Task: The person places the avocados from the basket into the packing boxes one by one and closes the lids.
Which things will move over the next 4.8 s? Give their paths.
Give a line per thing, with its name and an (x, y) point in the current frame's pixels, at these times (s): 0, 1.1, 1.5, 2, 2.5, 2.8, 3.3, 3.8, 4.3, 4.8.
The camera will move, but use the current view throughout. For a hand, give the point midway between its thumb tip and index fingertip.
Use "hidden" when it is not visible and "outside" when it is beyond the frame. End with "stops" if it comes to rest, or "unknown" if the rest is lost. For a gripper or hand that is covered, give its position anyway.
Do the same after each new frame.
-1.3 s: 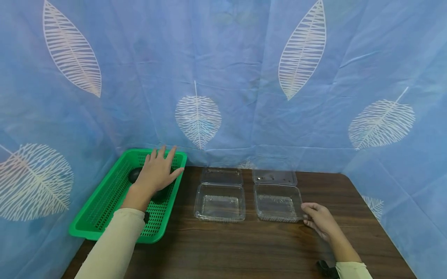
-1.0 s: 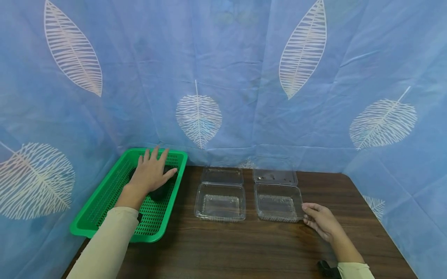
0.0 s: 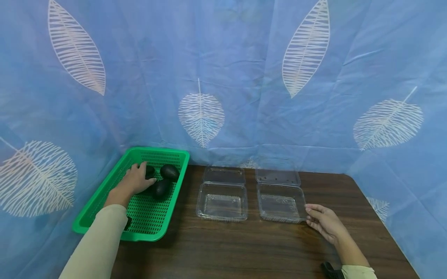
dark green avocado: (145, 187) (146, 182) (147, 183) (147, 182) (145, 180) (146, 175) (148, 168) (158, 161) (167, 158) (181, 155)
left hand: (155, 171) (152, 181) (154, 182) (153, 182) (150, 178) (152, 176) (154, 167) (165, 160) (174, 157) (189, 153)

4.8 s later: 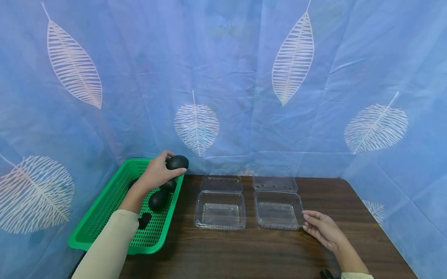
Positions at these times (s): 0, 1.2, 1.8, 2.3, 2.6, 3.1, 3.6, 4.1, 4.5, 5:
dark green avocado: (177, 164) (225, 173) (250, 181) (270, 192) (277, 197) (284, 206) (287, 211) stops
left hand: (185, 162) (234, 173) (259, 181) (278, 189) (284, 194) (291, 200) (296, 208) (296, 209) (297, 209) (295, 206)

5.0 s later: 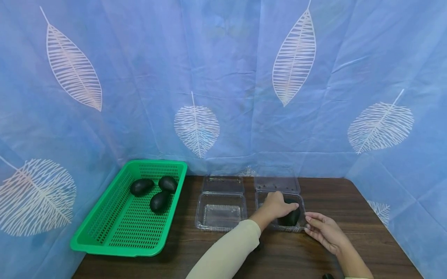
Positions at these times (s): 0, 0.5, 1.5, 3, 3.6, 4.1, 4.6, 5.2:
left hand: (297, 207) (288, 193) (253, 172) (175, 173) (167, 181) (166, 187) (168, 193) (167, 195)

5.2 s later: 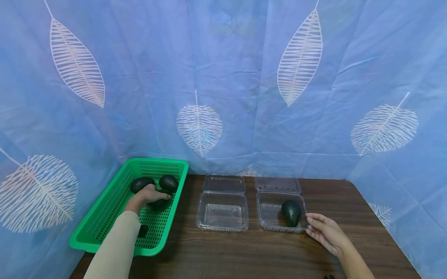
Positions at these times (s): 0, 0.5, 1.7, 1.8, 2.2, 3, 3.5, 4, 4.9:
dark green avocado: (159, 202) (157, 198) (170, 173) (174, 172) (187, 169) (217, 171) (233, 175) (249, 182) (266, 197)
left hand: (168, 193) (169, 192) (177, 165) (181, 165) (194, 162) (226, 165) (242, 168) (258, 177) (275, 195)

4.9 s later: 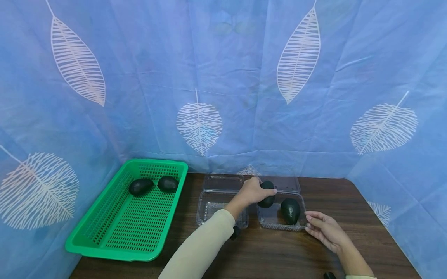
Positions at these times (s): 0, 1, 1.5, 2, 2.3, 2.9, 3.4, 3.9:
dark green avocado: (266, 195) (273, 209) stops
left hand: (275, 192) (284, 204) (284, 207) (285, 210) (284, 208) (277, 189) (267, 177) (261, 171)

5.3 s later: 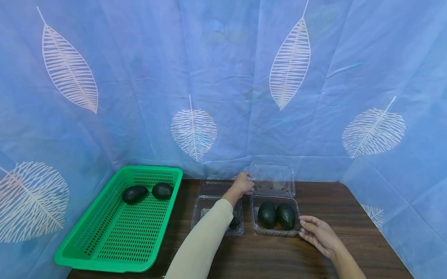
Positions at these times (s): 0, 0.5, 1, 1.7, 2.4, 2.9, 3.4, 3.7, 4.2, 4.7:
left hand: (259, 180) (260, 181) (260, 185) (257, 191) (262, 196) (265, 201) (264, 200) (261, 197) (260, 206) (259, 209)
right hand: (304, 220) (304, 219) (303, 219) (303, 219) (304, 219) (312, 216) (307, 221) stops

